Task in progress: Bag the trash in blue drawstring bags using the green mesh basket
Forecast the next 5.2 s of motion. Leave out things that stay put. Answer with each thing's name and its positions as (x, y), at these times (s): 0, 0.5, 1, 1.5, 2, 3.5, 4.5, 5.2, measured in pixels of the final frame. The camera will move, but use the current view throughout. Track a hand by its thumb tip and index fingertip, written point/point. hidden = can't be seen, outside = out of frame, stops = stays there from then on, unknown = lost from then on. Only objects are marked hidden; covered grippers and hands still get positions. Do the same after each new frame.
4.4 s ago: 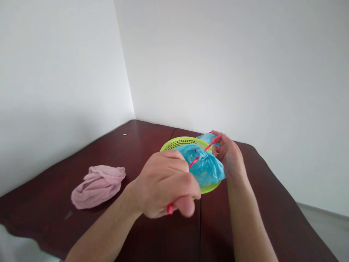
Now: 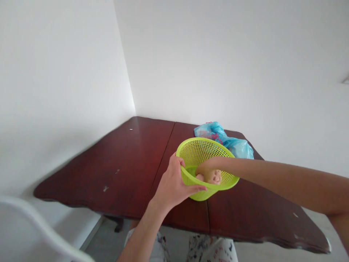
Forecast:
green mesh basket: (206, 167) (206, 166) (212, 172) (206, 167) stops
pink towel: (212, 177) (207, 171) (200, 164) (191, 152) hidden (134, 165) stops
blue drawstring bag: (210, 132) (210, 132) (210, 132) (210, 132) (210, 132) (197, 133) stops
left hand: (205, 186)/(184, 167) (208, 190)/(187, 169) (208, 190)/(188, 161) (196, 162)/(200, 150) unknown

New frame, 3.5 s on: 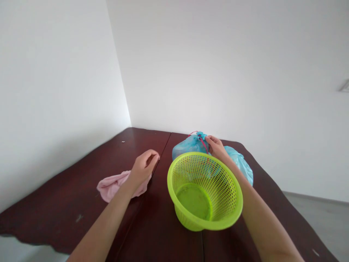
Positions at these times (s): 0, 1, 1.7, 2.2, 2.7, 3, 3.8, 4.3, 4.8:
blue drawstring bag: (191, 146) (194, 145) (193, 146) (201, 147) stops
left hand: (158, 156)/(158, 160) (184, 136)/(182, 138) (169, 125)/(164, 131) (191, 146)/(191, 147) (188, 128)/(186, 137) (188, 128)/(187, 136) (185, 138)/(181, 134) (194, 141)/(192, 142) (198, 145)/(200, 144)
right hand: (205, 137)/(206, 140) (207, 136)/(209, 144) (219, 135)/(223, 140) (216, 133)/(217, 138) (201, 143)/(206, 144) (201, 144)/(210, 137) (216, 136)/(215, 142) (202, 143)/(206, 135) (201, 144)/(200, 140)

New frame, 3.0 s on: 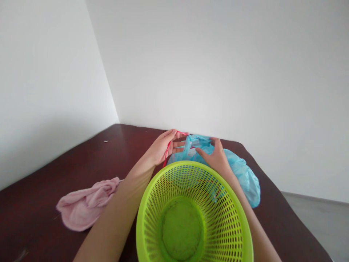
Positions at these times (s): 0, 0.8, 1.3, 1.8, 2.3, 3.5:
left hand: (180, 129)/(178, 139) (176, 142)/(171, 136) (187, 146)/(186, 146) (192, 153)/(194, 150) (175, 141)/(173, 140) (182, 151)/(183, 152)
right hand: (196, 148)/(207, 139) (215, 138)/(213, 146) (197, 149)/(203, 137) (196, 149)/(195, 144) (222, 150)/(220, 140) (203, 152)/(206, 145)

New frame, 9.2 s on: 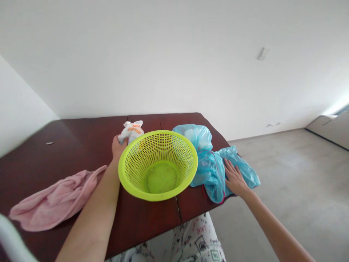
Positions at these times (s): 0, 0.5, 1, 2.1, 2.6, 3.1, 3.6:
blue drawstring bag: (195, 138) (195, 138) (195, 138) (180, 119) (198, 105) (165, 73) hidden
blue drawstring bag: (221, 172) (218, 157) (218, 176) stops
white plastic bag with orange print: hidden hidden (123, 135) (123, 135) (132, 139) stops
right hand: (221, 175)/(219, 161) (207, 161)/(207, 150) (217, 180)/(213, 164) (186, 123)/(186, 122) (204, 108)/(194, 109) (196, 99)/(194, 92) (177, 108)/(179, 86)

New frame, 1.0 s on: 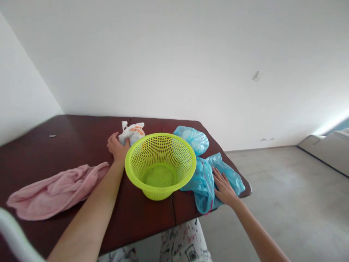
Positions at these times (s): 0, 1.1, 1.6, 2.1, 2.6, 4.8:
blue drawstring bag: (193, 140) (182, 124) (200, 114) (181, 89) (187, 128) (200, 117)
white plastic bag with orange print: (132, 133) (132, 133) (145, 136) stops
left hand: (128, 140)/(118, 134) (132, 141)/(127, 136) (121, 133)/(119, 128) (163, 102)/(159, 103) (180, 82)/(175, 89) (137, 13)/(130, 68)
right hand: (211, 186)/(208, 171) (187, 129)/(186, 129) (204, 117)/(196, 117) (200, 108)/(198, 102) (188, 114)/(191, 98) (290, 65)/(261, 88)

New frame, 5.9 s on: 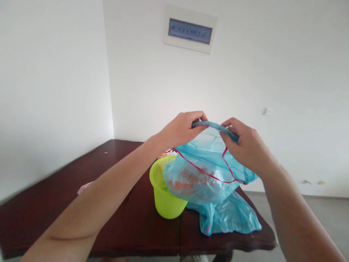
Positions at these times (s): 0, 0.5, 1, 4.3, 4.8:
blue drawstring bag: (207, 166) (209, 170) (236, 172) hidden (233, 167)
white plastic bag with orange print: (192, 181) (195, 178) hidden hidden (141, 137)
left hand: (207, 126)/(206, 129) (169, 134)/(173, 130) (220, 138)/(228, 141) unknown

